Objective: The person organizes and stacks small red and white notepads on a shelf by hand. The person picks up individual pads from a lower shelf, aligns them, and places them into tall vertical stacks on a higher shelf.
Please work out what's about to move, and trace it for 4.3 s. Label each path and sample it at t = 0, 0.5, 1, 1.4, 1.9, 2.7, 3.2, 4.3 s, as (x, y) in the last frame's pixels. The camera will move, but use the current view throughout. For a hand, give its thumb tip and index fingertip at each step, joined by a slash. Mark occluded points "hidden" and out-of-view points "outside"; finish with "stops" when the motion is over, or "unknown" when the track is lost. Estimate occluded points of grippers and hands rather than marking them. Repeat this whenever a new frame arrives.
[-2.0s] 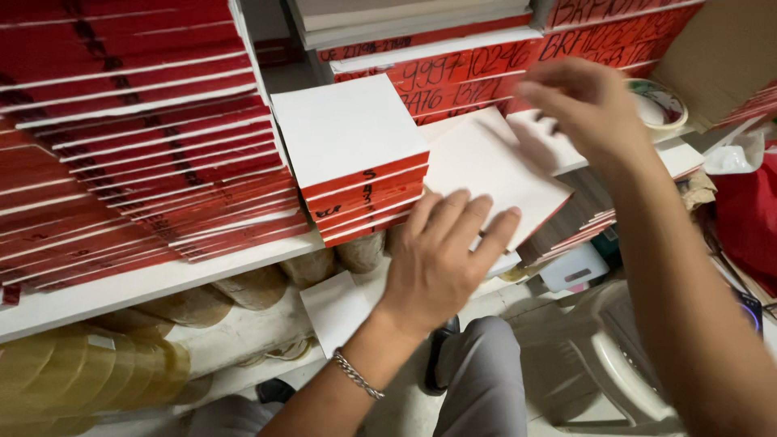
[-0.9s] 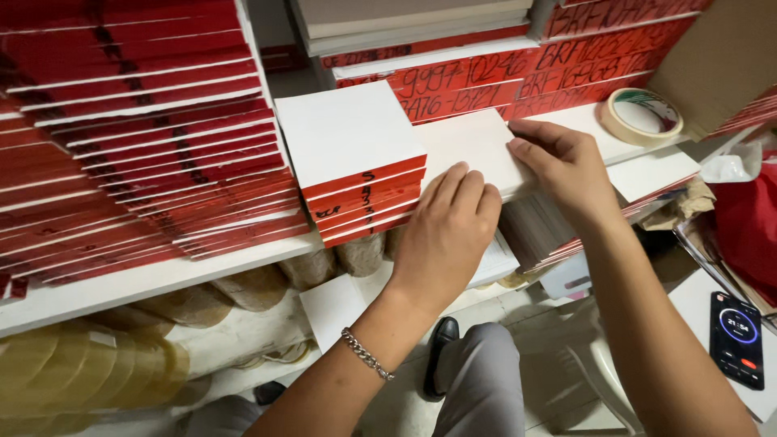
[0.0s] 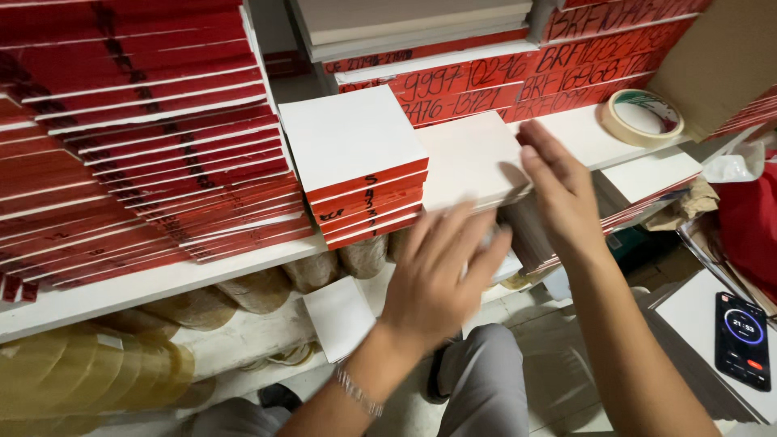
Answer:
white notepad with red spine: (340, 317) (340, 317) (343, 320) (386, 323) (449, 301) (533, 304) (562, 336) (478, 158)
left hand: (486, 245)/(516, 237) (367, 373)/(346, 327) (349, 353)/(348, 336) (348, 318)/(350, 312) (418, 361)/(431, 346) (464, 353)/(469, 337) (501, 312)/(514, 307) (365, 377)/(355, 342)
right hand: (527, 158)/(528, 130) (483, 293)/(480, 288) (434, 323)/(430, 318) (404, 329)/(403, 320) (443, 305)/(438, 309) (567, 299)/(542, 291) (621, 257)/(556, 268) (508, 202)/(535, 161)

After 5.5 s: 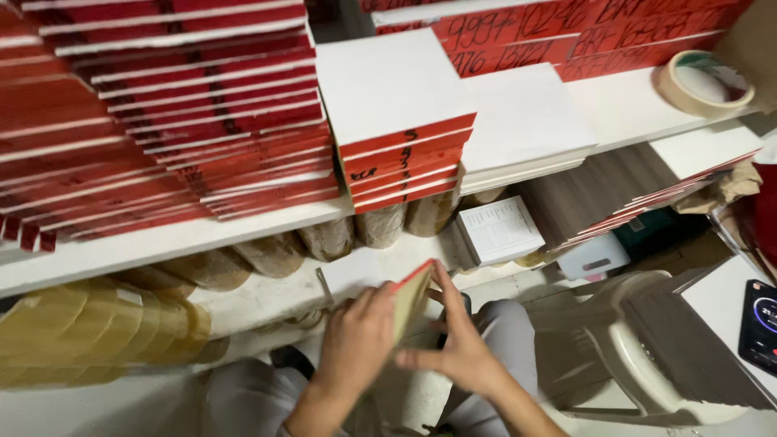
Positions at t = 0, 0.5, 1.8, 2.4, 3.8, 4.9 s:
white notepad with red spine: (410, 301) (733, 256) (529, 106) (526, 89) (526, 89) hidden
white notepad with red spine: (352, 277) (352, 277) (352, 277) (357, 289) (562, 130) (525, 106)
left hand: (386, 314)/(395, 291) (593, 320)/(606, 286) (386, 335)/(372, 299) (358, 334)/(357, 314) (520, 180)/(529, 177) (362, 330)/(361, 307)
right hand: (402, 366)/(440, 270) (681, 328)/(757, 205) (574, 134)/(580, 100) (479, 299)/(474, 281) (632, 130)/(622, 99) (619, 158)/(638, 126)

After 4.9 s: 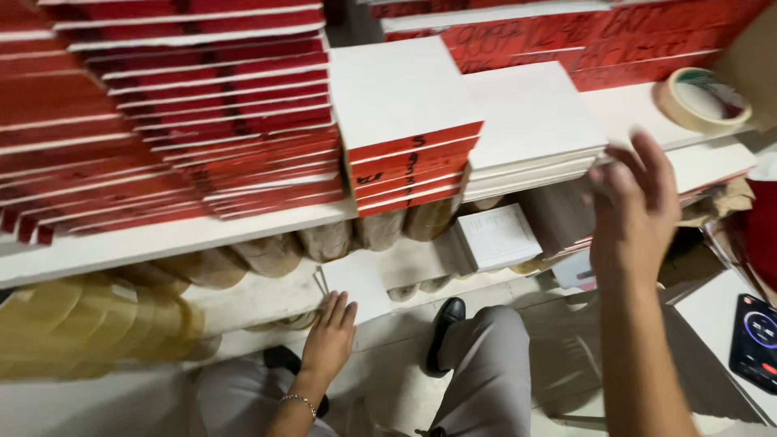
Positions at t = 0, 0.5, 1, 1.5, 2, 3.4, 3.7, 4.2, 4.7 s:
white notepad with red spine: (357, 286) (402, 295) (649, 273) (571, 120) (536, 113) (536, 119) (536, 119) (536, 119) hidden
white notepad with red spine: hidden (359, 284) (359, 284) (359, 284) (359, 284) (440, 303) (639, 292) (586, 124) (552, 96)
left hand: (356, 333)/(355, 310) (387, 314)/(396, 307) (561, 339)/(583, 322) (536, 178)/(535, 187) (415, 320)/(421, 297) (472, 362)/(460, 343) (565, 354)/(589, 336) (546, 184)/(549, 177) (500, 154)/(500, 167)
right hand: (618, 172)/(637, 140) (418, 306)/(408, 305) (707, 316)/(685, 271) (631, 160)/(627, 114) (578, 163)/(589, 109) (468, 320)/(459, 311) (683, 315)/(667, 269) (611, 112)/(606, 94) (608, 94)/(578, 75)

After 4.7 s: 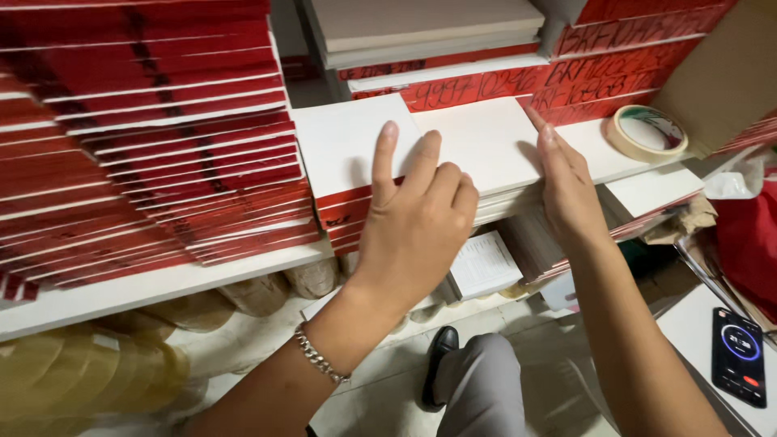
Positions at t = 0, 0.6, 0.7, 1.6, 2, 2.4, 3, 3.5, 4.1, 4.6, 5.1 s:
white notepad with red spine: (316, 311) (316, 311) (321, 320) (410, 351) (589, 188) (507, 140) (475, 135) (480, 128) (480, 128) (480, 128) hidden
white notepad with red spine: hidden hidden hidden (333, 319) (333, 319) (333, 319) (333, 319) (338, 313) (484, 330) (525, 145) (496, 126)
left hand: (457, 189)/(459, 200) (347, 376)/(347, 338) (344, 369)/(344, 343) (476, 405)/(466, 378) (532, 233)/(563, 219) (468, 194)/(474, 179) (346, 373)/(375, 331) (344, 350)/(348, 336) (499, 401)/(500, 371) (498, 200)/(509, 193) (451, 185)/(465, 181)
right hand: (549, 132)/(526, 115) (571, 126)/(536, 105) (616, 147)/(579, 115) (484, 355)/(470, 322) (638, 226)/(641, 182) (542, 147)/(545, 109) (529, 140)/(527, 101) (596, 259)/(587, 263) (525, 346)/(516, 315) (558, 142)/(552, 107) (521, 129)/(516, 97)

